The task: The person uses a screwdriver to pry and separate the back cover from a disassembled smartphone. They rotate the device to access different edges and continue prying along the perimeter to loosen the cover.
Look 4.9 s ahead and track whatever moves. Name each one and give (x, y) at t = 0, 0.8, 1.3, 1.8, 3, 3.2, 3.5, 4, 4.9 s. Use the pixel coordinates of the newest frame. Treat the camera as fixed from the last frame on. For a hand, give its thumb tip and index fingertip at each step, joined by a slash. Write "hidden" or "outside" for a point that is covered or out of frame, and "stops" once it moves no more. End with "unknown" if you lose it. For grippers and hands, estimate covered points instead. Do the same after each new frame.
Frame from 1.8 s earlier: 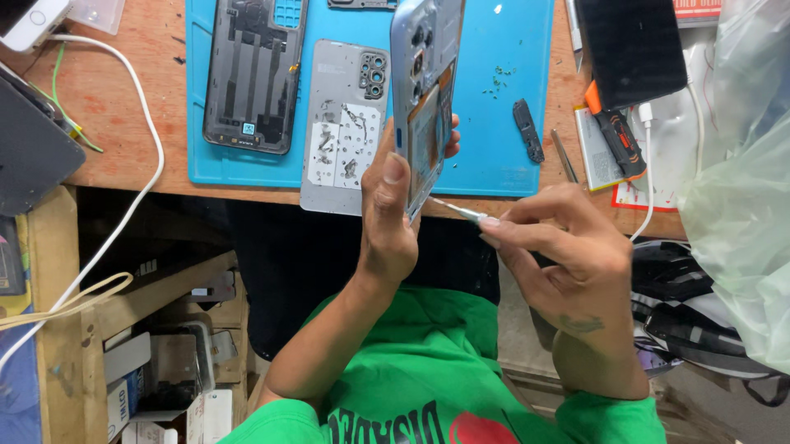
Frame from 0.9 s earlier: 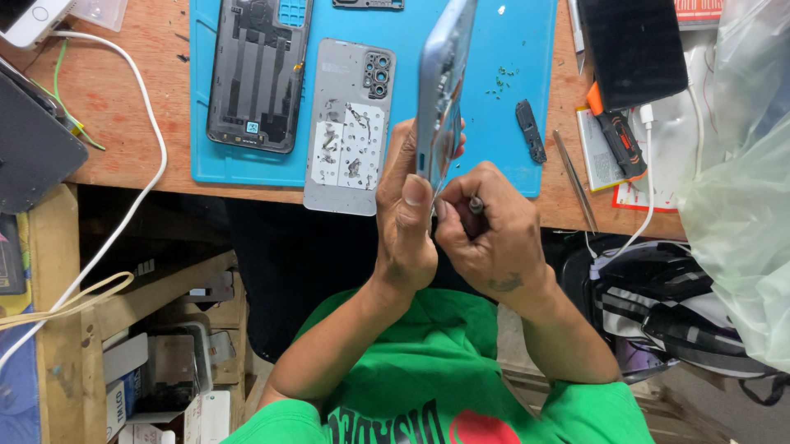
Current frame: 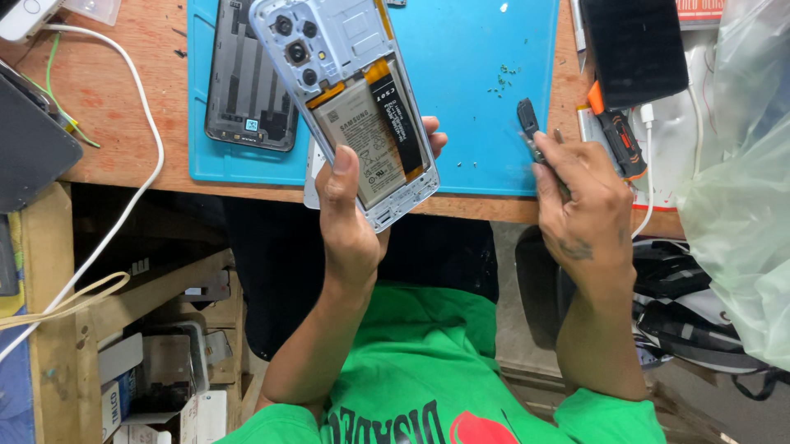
light blue smartphone with exposed battery: (352, 109) (388, 137) (474, 156) (506, 83) (525, 106) (519, 109) (532, 105) (525, 118) (530, 119)
left hand: (338, 153)/(401, 116) (392, 187)/(379, 127) (439, 196)/(429, 116) (428, 224)/(432, 192) (435, 229)/(421, 226) (438, 226)/(412, 212) (444, 223)/(419, 209) (449, 224)/(430, 203) (479, 226)/(461, 203)
right hand: (536, 167)/(537, 135) (531, 207)/(476, 189) (510, 278)/(436, 171) (468, 195)/(473, 71) (441, 209)/(524, 97) (445, 206)/(524, 98) (465, 194)/(533, 92) (484, 192)/(505, 108) (525, 175)/(489, 119)

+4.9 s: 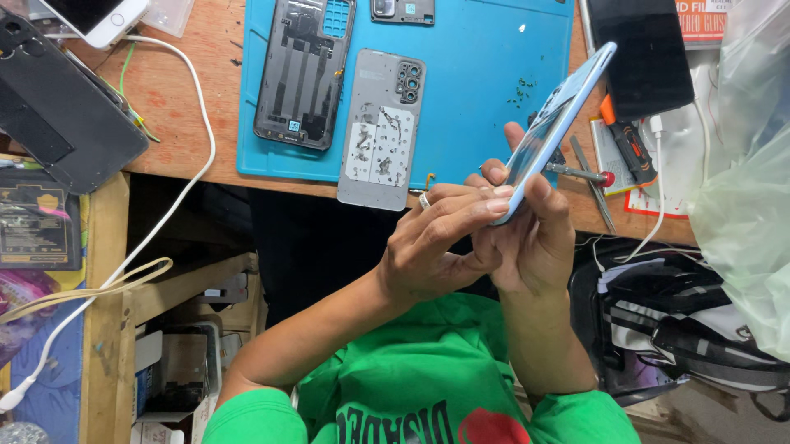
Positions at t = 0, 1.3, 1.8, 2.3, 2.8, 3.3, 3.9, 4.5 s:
light blue smartphone with exposed battery: (552, 133) (468, 178) (402, 187) (396, 196) (377, 212) (379, 243) (393, 281) (397, 288)
long thin metal pry tool: (592, 185) (592, 185) (592, 185) (591, 188) (635, 230) (679, 300) (579, 328) (556, 337)
left hand: (504, 228)/(491, 202) (402, 180)/(483, 170) (329, 195)/(422, 132) (316, 215)/(408, 137) (298, 257)/(386, 150) (303, 318)/(387, 179) (340, 339)/(393, 191) (364, 338)/(397, 194)
right hand: (545, 185)/(511, 136) (551, 201)/(469, 181) (540, 228)/(528, 216) (601, 216)/(614, 204) (649, 263)/(655, 248) (646, 315)/(643, 297) (508, 288)/(556, 291) (486, 281)/(527, 291)

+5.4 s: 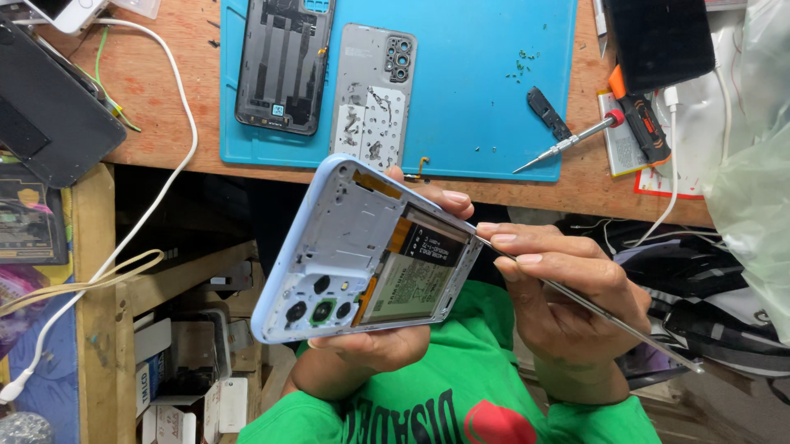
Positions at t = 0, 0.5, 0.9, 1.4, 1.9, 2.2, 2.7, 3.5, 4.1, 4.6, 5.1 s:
light blue smartphone with exposed battery: (377, 257) (403, 276) (460, 220) (428, 203) (471, 208) (433, 202) (400, 197) (426, 212) (459, 224) (415, 206) (417, 198)
long thin metal pry tool: (590, 306) (567, 321) (581, 260) (600, 224) (597, 244) (597, 225) (605, 273) (605, 275) (608, 263) (604, 260) (609, 243)
left hand: (305, 345)/(385, 177) (362, 378)/(410, 189) (394, 311)/(465, 163) (356, 261)/(463, 176) (394, 281)/(476, 180) (346, 242)/(472, 191) (311, 229)/(448, 167) (331, 265)/(468, 187) (360, 287)/(481, 192) (315, 238)/(468, 186) (314, 223)/(472, 187)
right hand: (499, 262)/(531, 254) (489, 256)/(512, 255) (499, 243)/(514, 232) (517, 246)/(516, 224) (510, 260)/(515, 235) (522, 254)/(525, 233) (517, 267)/(531, 249) (519, 265)/(536, 248) (514, 269)/(525, 253) (516, 261)/(533, 244) (515, 258)/(535, 239)

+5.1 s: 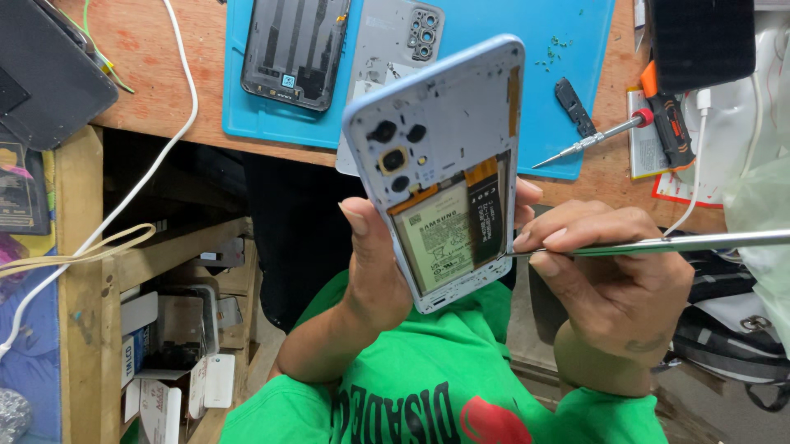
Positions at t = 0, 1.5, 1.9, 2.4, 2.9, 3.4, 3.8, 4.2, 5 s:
light blue smartphone with exposed battery: (444, 183) (457, 160) (434, 146) (445, 146) (446, 144) (450, 144) (459, 147) (467, 149) (462, 145)
long thin metal pry tool: (652, 245) (593, 272) (590, 287) (584, 295) (582, 294) (588, 291) (588, 289) stops
left hand: (336, 202)/(498, 175) (469, 253)/(463, 211) (466, 247)/(458, 203) (465, 244)/(457, 197) (464, 248)/(456, 202) (466, 253)/(454, 204) stops
right hand: (538, 252)/(562, 234) (504, 248)/(530, 243) (513, 248)/(540, 244) (494, 251)/(519, 248) (488, 249)/(517, 248) (490, 256)/(518, 249) (490, 254)/(521, 246) (495, 249)/(523, 245) (491, 247)/(519, 245)

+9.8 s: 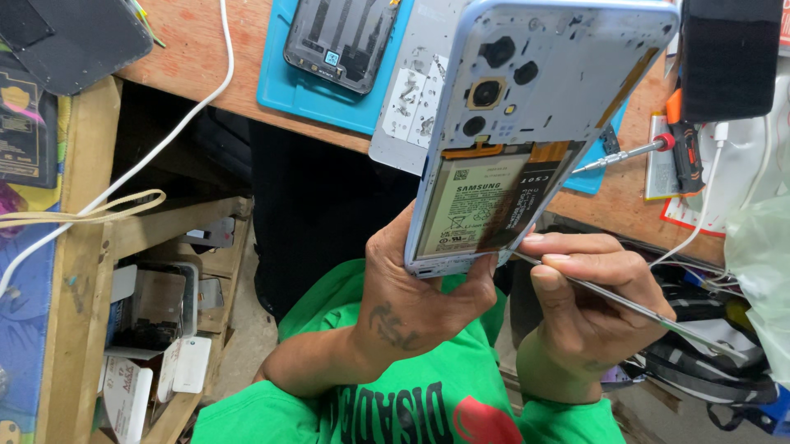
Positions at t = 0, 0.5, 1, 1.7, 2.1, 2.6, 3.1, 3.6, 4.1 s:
light blue smartphone with exposed battery: (518, 146) (523, 148) (527, 152) (526, 151) (531, 154) (539, 152) stops
long thin metal pry tool: (630, 305) (631, 308) (631, 322) (628, 317) (627, 317) (625, 332) (625, 318) (626, 326) (607, 329)
right hand: (537, 259)/(561, 267) (541, 262)/(561, 271) (531, 259)/(561, 263) (531, 260)/(560, 264) (530, 259)/(554, 268) (522, 256)/(550, 266) (529, 262)/(554, 271) (521, 257)/(549, 270) (516, 253)/(547, 266)

